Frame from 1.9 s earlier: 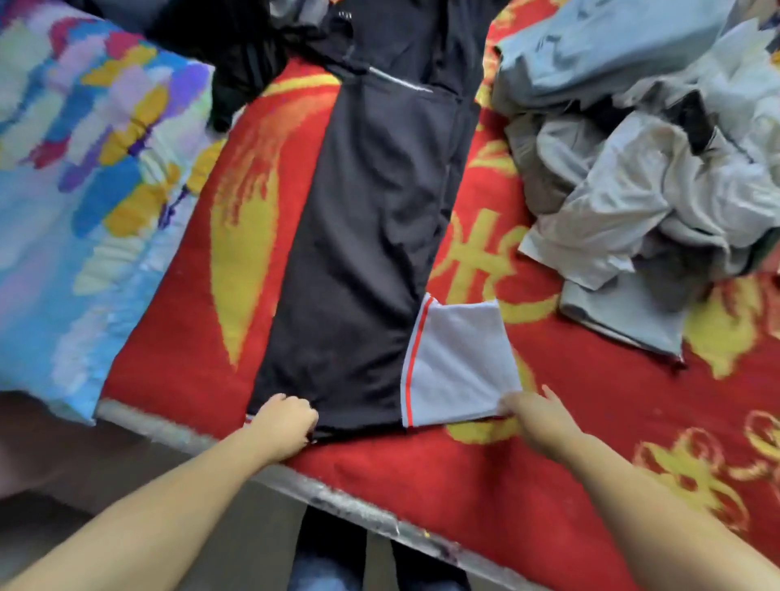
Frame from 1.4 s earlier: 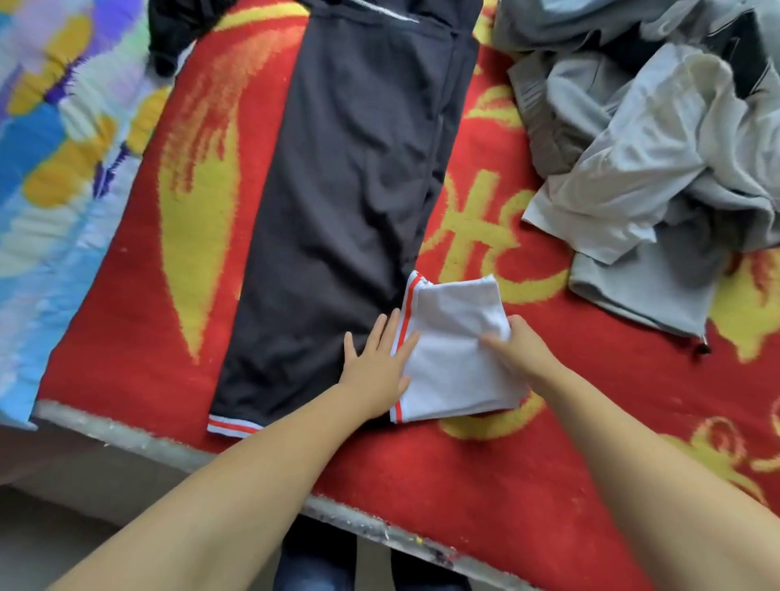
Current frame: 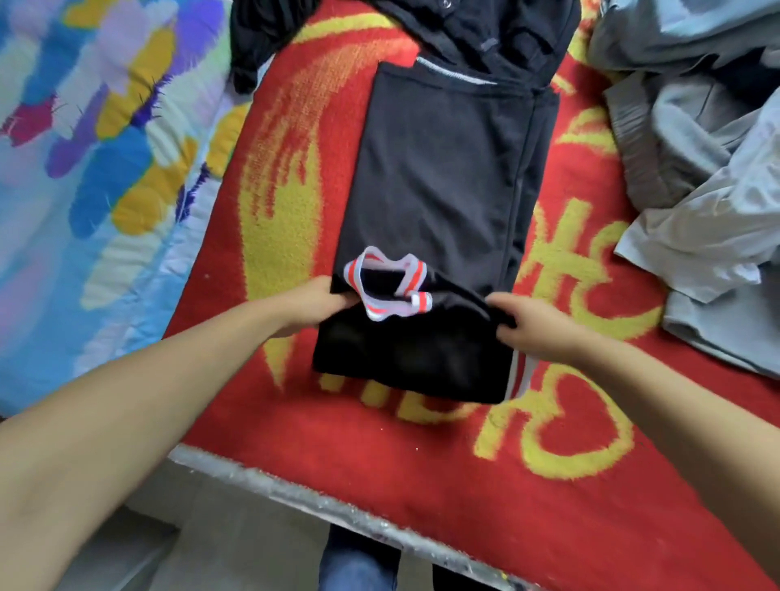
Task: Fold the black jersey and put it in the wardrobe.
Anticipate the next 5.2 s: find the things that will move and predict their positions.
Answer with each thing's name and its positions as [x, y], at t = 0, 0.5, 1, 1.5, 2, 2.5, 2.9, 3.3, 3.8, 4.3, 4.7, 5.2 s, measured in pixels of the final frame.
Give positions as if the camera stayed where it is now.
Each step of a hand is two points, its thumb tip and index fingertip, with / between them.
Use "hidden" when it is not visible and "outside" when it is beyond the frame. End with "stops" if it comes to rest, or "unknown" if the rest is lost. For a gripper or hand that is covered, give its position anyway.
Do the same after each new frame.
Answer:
black jersey: [433, 256] [441, 228] [434, 252] [437, 274] [438, 269] [446, 334] [459, 290] [453, 279] [481, 211] hidden hidden hidden
left hand: [364, 299]/[371, 300] [394, 381]/[427, 319] [359, 364]/[388, 369] [375, 250]/[379, 241] [361, 346]/[409, 301] [353, 330]/[369, 340] [432, 289]/[431, 233] [395, 315]/[432, 275] [364, 240]/[421, 176] outside unknown
right hand: [501, 328]/[481, 314] [449, 399]/[437, 325] [490, 368]/[450, 364] [515, 278]/[490, 259] [472, 362]/[449, 306] [521, 324]/[483, 338] [500, 288]/[491, 235] [492, 330]/[472, 272] [551, 256]/[503, 173] outside unknown

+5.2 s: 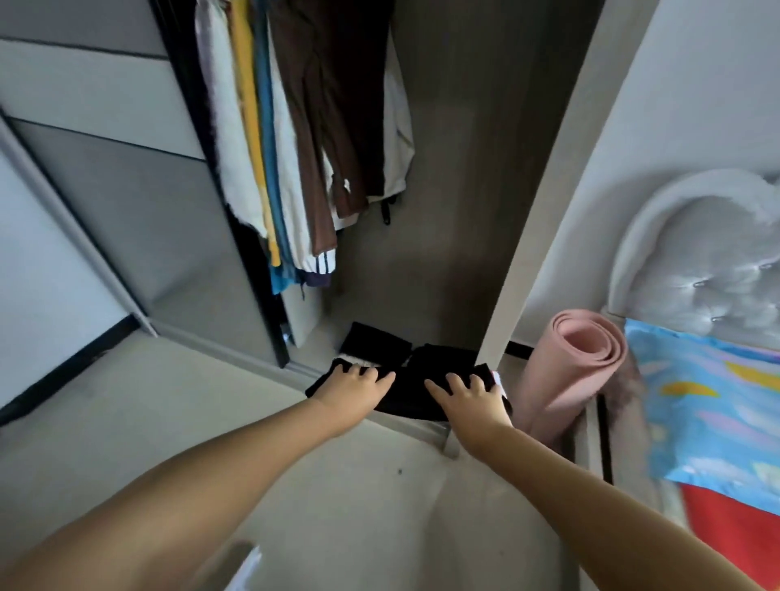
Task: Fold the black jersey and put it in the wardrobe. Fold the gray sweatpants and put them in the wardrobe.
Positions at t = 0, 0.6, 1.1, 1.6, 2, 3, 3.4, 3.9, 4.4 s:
black jersey: [409, 392] [377, 303] [381, 318] [378, 336] [374, 347] [362, 283] hidden hidden hidden
left hand: [348, 395]/[389, 362] [340, 309]/[368, 294] [356, 323]/[376, 317] [365, 330]/[378, 322] [351, 361]/[370, 348] [396, 292]/[395, 296] [450, 301]/[453, 306] [711, 586]/[700, 565] outside
right hand: [467, 424]/[432, 371] [414, 326]/[394, 297] [404, 342]/[394, 321] [393, 348]/[391, 330] [383, 372]/[380, 352] [413, 309]/[416, 316] [463, 322]/[467, 341] outside outside

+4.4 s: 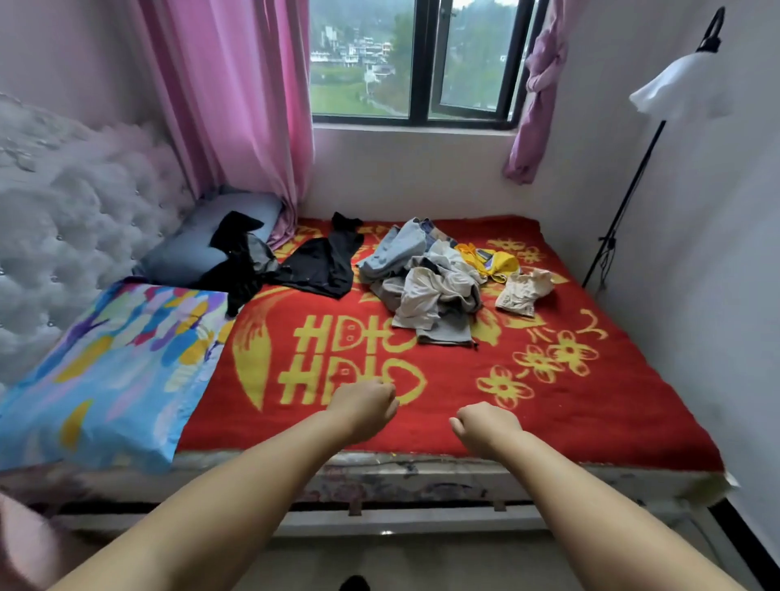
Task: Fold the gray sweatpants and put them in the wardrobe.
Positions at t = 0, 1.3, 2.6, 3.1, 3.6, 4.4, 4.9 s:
gray sweatpants: [445, 327] [445, 327] [412, 277] [416, 216] [412, 170] [384, 177] [296, 139]
left hand: [397, 395]/[384, 402] [390, 318]/[388, 327] [406, 274]/[405, 269] [351, 173]/[355, 173] [313, 78]/[322, 80] [319, 139]/[325, 148] unknown
right hand: [452, 415]/[469, 434] [416, 341]/[415, 346] [409, 279]/[417, 265] [444, 139]/[434, 132] [472, 63]/[470, 62] [428, 62]/[416, 60] [332, 120]/[323, 120]

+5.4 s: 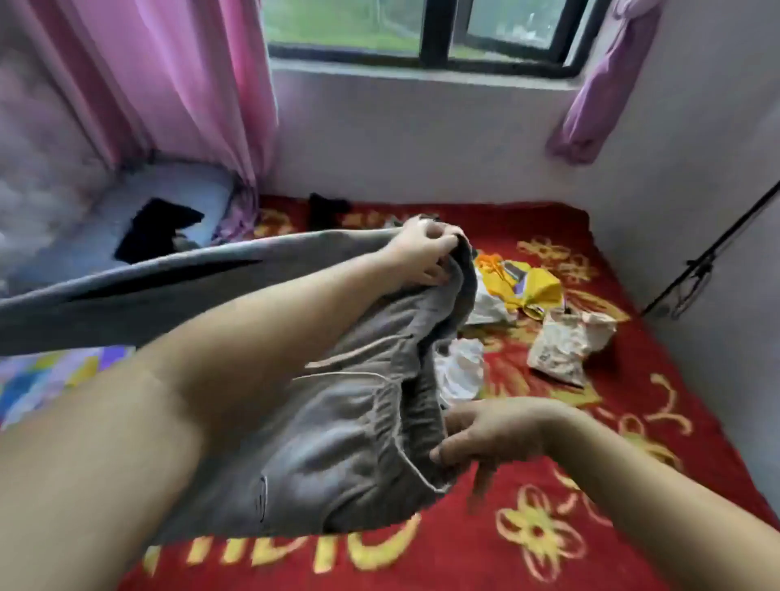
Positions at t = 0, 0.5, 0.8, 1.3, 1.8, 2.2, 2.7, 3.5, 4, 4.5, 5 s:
gray sweatpants: [305, 408] [321, 483] [326, 479] [441, 517] [438, 517] [399, 512] [373, 500] [392, 512] [365, 511] [376, 518] [380, 513]
left hand: [454, 240]/[455, 246] [438, 554]/[423, 552] [451, 573]/[414, 534] outside/[623, 576] [312, 499]/[313, 480] [250, 472]/[252, 469] [224, 420]/[225, 423] [207, 577]/[212, 544] [166, 561]/[168, 556] [196, 537]/[166, 539] [215, 464]/[219, 437]
right hand: [433, 459]/[417, 459] [481, 486]/[477, 490] [450, 460]/[465, 453] [599, 466]/[601, 446] [448, 466]/[437, 447] [415, 461]/[416, 457] [405, 427]/[409, 433] [403, 539]/[399, 511] [376, 550]/[374, 542] [385, 521]/[389, 516] [379, 440]/[375, 437]

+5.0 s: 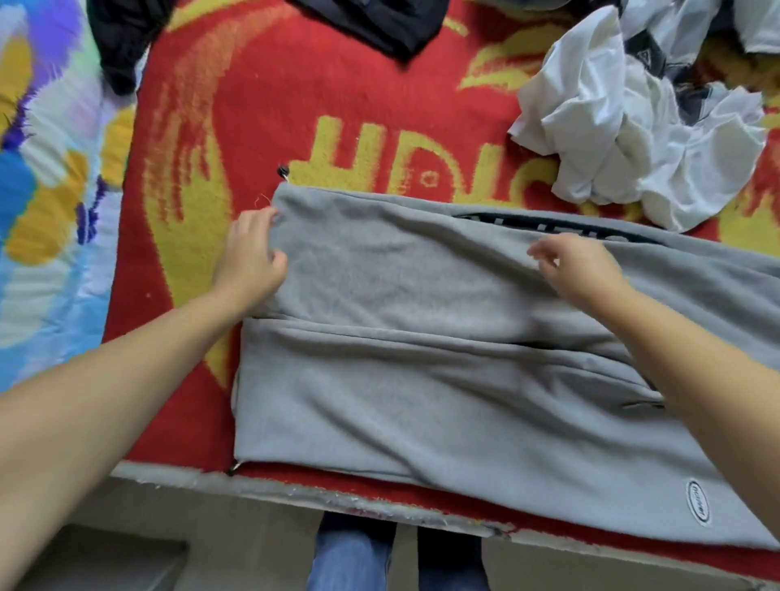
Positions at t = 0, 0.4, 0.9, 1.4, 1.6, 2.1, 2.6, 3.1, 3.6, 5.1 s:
gray sweatpants: [524, 353] [512, 349] [564, 408] [540, 412] [533, 417] [558, 405] [602, 427] [601, 430] [653, 450] [505, 438]
left hand: [274, 252]/[272, 211] [331, 198]/[331, 198] [268, 270]/[282, 269] [280, 455]/[295, 441] [337, 425]/[344, 420] [679, 427]/[652, 401] [655, 456]/[663, 444] [625, 522]/[677, 510] outside [598, 411]/[597, 391]
right hand: [540, 253]/[529, 245] [568, 233]/[564, 226] [635, 321]/[616, 293] [545, 492]/[518, 462] [613, 462]/[574, 434] outside outside outside outside [701, 490]/[701, 418]

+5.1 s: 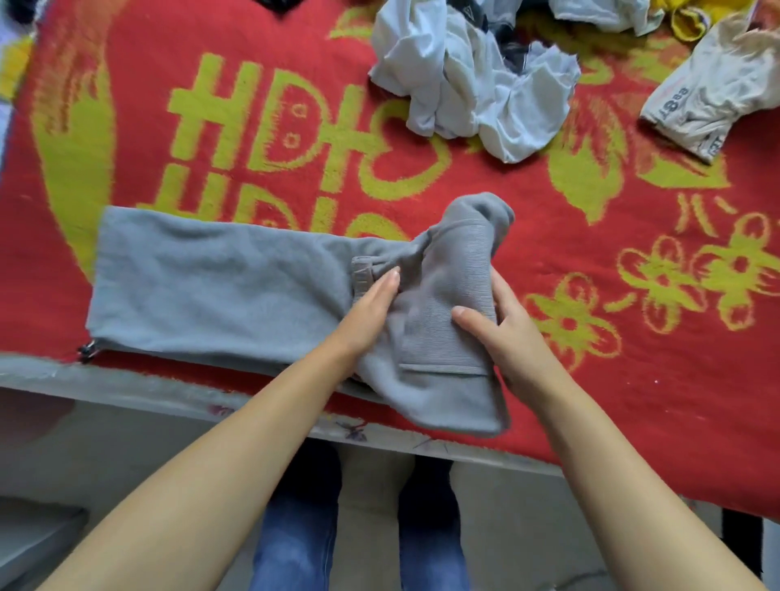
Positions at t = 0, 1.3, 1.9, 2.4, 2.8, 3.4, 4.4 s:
gray sweatpants: [329, 311] [130, 262] [129, 269] [97, 257] [116, 261] outside outside
left hand: [398, 273]/[412, 270] outside/[46, 206] [99, 300]/[39, 285] [160, 298]/[87, 275] [162, 314]/[110, 280] outside unknown
right hand: [453, 313]/[461, 259] [39, 260]/[65, 203] [118, 247]/[86, 222] [215, 262]/[139, 262] [183, 259]/[137, 256] outside unknown

